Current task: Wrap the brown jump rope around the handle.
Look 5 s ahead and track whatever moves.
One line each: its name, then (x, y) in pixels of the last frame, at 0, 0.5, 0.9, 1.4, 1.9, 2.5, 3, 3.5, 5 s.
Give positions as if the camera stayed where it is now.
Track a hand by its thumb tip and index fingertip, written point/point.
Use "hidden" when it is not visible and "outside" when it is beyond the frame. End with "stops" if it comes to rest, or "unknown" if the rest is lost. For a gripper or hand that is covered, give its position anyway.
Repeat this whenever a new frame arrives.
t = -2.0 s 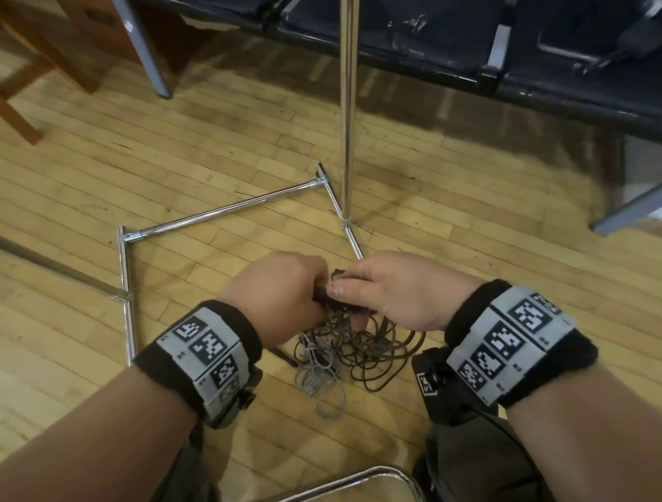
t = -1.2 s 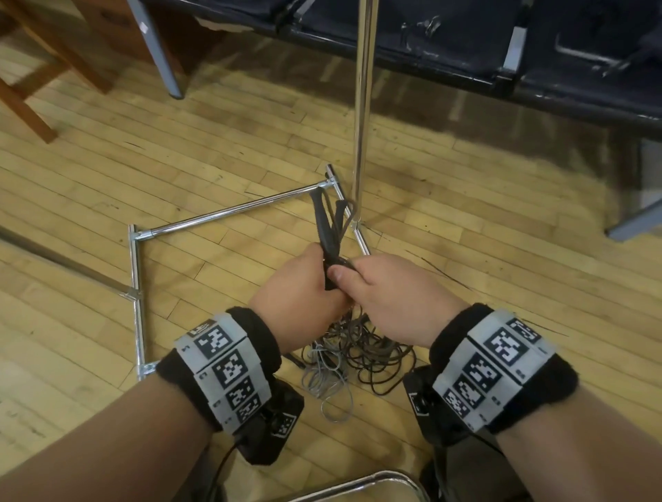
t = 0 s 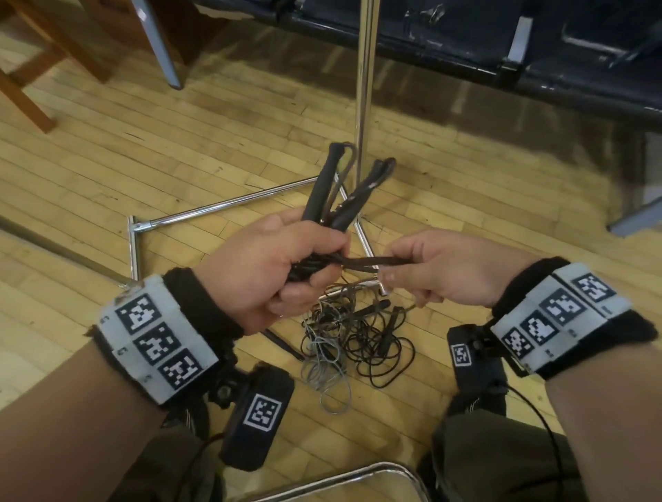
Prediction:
brown jump rope with dark handles: (326, 230) (323, 285) (329, 246) (335, 243) (335, 250) (335, 251) (342, 252) (328, 245) (360, 345)
left hand: (339, 238)/(341, 249) (317, 305)/(325, 280) (334, 262)/(321, 249) (342, 257)/(328, 239) (349, 266)/(343, 257) (348, 277)/(343, 258) (357, 274)/(360, 268) (349, 237)/(356, 245) (351, 375)/(349, 360)
right hand: (379, 277)/(383, 287) (334, 275)/(335, 279) (348, 201)/(352, 278) (339, 207)/(338, 264) (345, 215)/(349, 263) (350, 208)/(357, 238) (353, 213)/(346, 213) (348, 203)/(365, 165) (360, 295)/(360, 300)

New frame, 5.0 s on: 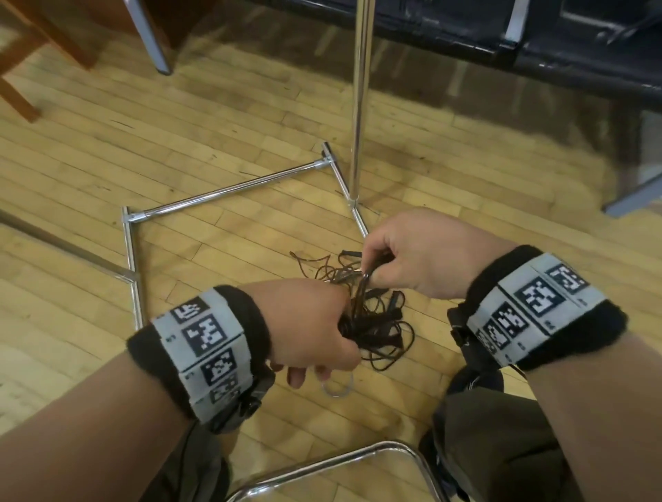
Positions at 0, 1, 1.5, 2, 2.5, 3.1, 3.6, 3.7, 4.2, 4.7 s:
brown jump rope with dark handles: (364, 324) (327, 241) (330, 245) (335, 238) (338, 233) (345, 242) (312, 223) (344, 238) (338, 270) (333, 225)
left hand: (356, 354)/(353, 340) (355, 219)/(349, 226) (357, 222)/(357, 239) (363, 224)/(361, 233) (367, 230)/(368, 233) (370, 225)/(386, 227) (338, 204)/(342, 216) (362, 254)/(367, 254) (338, 283)/(339, 286) (354, 185)/(357, 225)
right hand: (363, 275)/(363, 280) (366, 242)/(372, 269) (378, 176)/(351, 206) (377, 182)/(369, 199) (379, 192)/(377, 199) (392, 182)/(369, 174) (382, 259)/(375, 269) (385, 264)/(378, 274) (342, 275)/(348, 273) (363, 231)/(353, 245)

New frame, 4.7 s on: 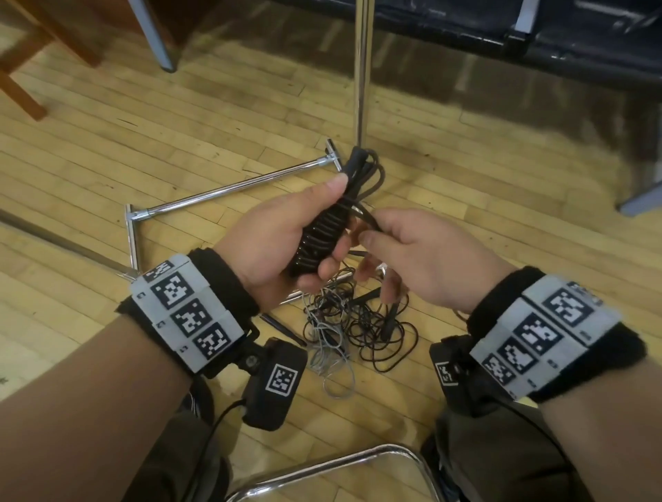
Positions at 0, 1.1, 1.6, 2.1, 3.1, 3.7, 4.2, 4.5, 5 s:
brown jump rope with dark handles: (328, 226) (335, 252) (324, 235) (374, 304) (332, 249) (316, 226) (325, 238) (340, 267) (359, 299)
left hand: (349, 183)/(352, 226) (340, 264)/(334, 266) (350, 188)/(352, 225) (384, 329)/(373, 299) (353, 198)/(347, 217) (324, 191)/(328, 204) (339, 204)/(339, 219) (362, 238)/(362, 248) (365, 318)/(354, 310)
right hand: (360, 232)/(350, 246) (351, 259)/(353, 265) (364, 246)/(376, 269) (365, 271)/(372, 274) (361, 233)/(362, 256) (359, 208)/(346, 231) (351, 241)/(358, 245) (357, 258)/(363, 269) (357, 274)/(353, 277)

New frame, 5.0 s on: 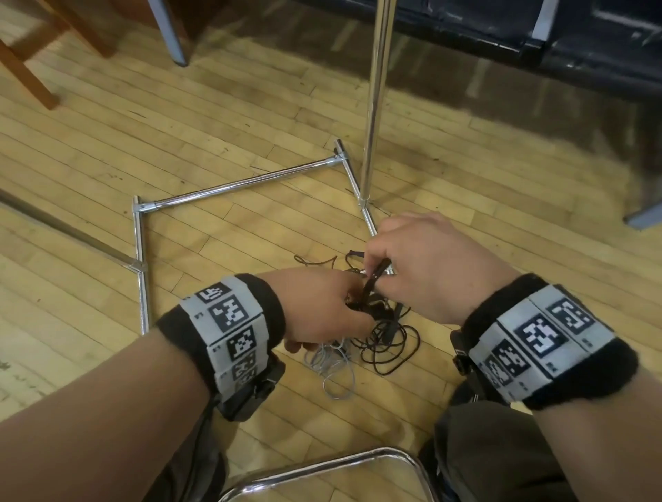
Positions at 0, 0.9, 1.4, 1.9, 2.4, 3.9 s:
brown jump rope with dark handles: (368, 300) (317, 227) (316, 215) (385, 313) (344, 232) (356, 279)
left hand: (373, 320)/(362, 311) (341, 173)/(333, 201) (334, 164)/(330, 189) (399, 339)/(384, 333) (355, 235)/(342, 247) (376, 290)/(369, 270)
right hand: (367, 274)/(364, 277) (368, 212)/(357, 245) (369, 221)/(363, 244) (380, 285)/(379, 292) (367, 239)/(367, 257) (375, 265)/(380, 278)

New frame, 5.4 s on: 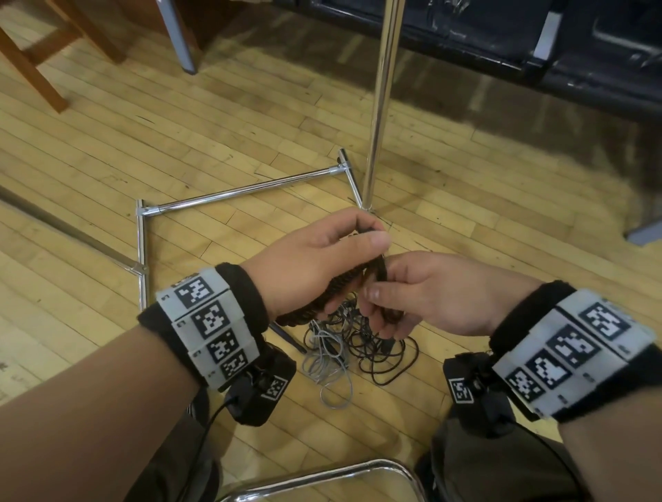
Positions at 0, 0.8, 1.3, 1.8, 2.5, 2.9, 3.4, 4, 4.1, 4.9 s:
brown jump rope with dark handles: (341, 282) (366, 316) (361, 303) (361, 296) (356, 286) (351, 256) (336, 266) (363, 264) (364, 272) (332, 258)
left hand: (385, 243)/(385, 246) (390, 338)/(371, 320) (384, 319)/(361, 309) (383, 310)/(358, 303) (378, 297)/(356, 299) (384, 246)/(373, 262) (345, 217)/(370, 224) (397, 271)/(373, 278) (395, 283)/(369, 284) (368, 268)/(358, 254)
right hand: (364, 286)/(365, 310) (382, 293)/(369, 302) (378, 282)/(373, 287) (385, 266)/(379, 269) (379, 257)/(370, 255) (396, 257)/(374, 256) (363, 249)/(373, 275) (380, 215)/(391, 256) (376, 221)/(389, 258) (366, 234)/(375, 271)

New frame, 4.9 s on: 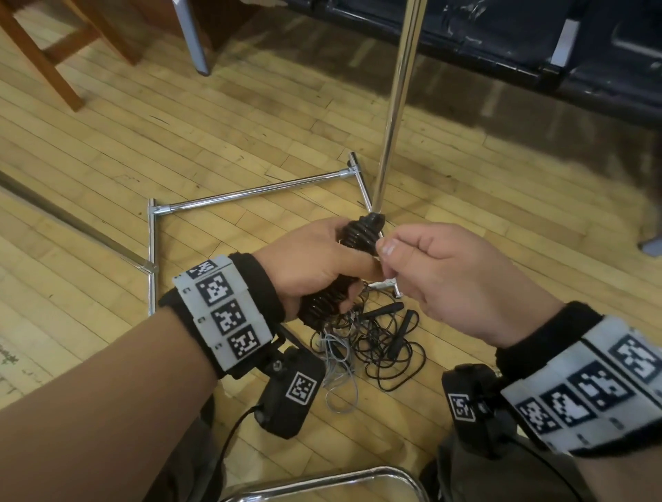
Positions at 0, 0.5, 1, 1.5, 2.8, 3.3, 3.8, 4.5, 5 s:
brown jump rope with dark handles: (346, 264) (340, 261) (349, 263) (353, 266) (374, 250) (379, 256) (374, 244) (371, 234) (372, 235)
left hand: (383, 275)/(372, 260) (368, 196)/(371, 235) (374, 201)/(383, 226) (372, 205)/(378, 229) (388, 219)/(391, 231) (394, 231)/(400, 238) (387, 217)/(391, 228) (384, 224)/(381, 223) (383, 228)/(377, 230)
right hand: (382, 241)/(390, 278) (409, 218)/(404, 205) (430, 182)/(407, 169) (412, 201)/(390, 175) (397, 233)/(399, 230) (401, 246)/(400, 240) (401, 217)/(396, 218) (397, 234)/(392, 230) (394, 242)/(387, 238)

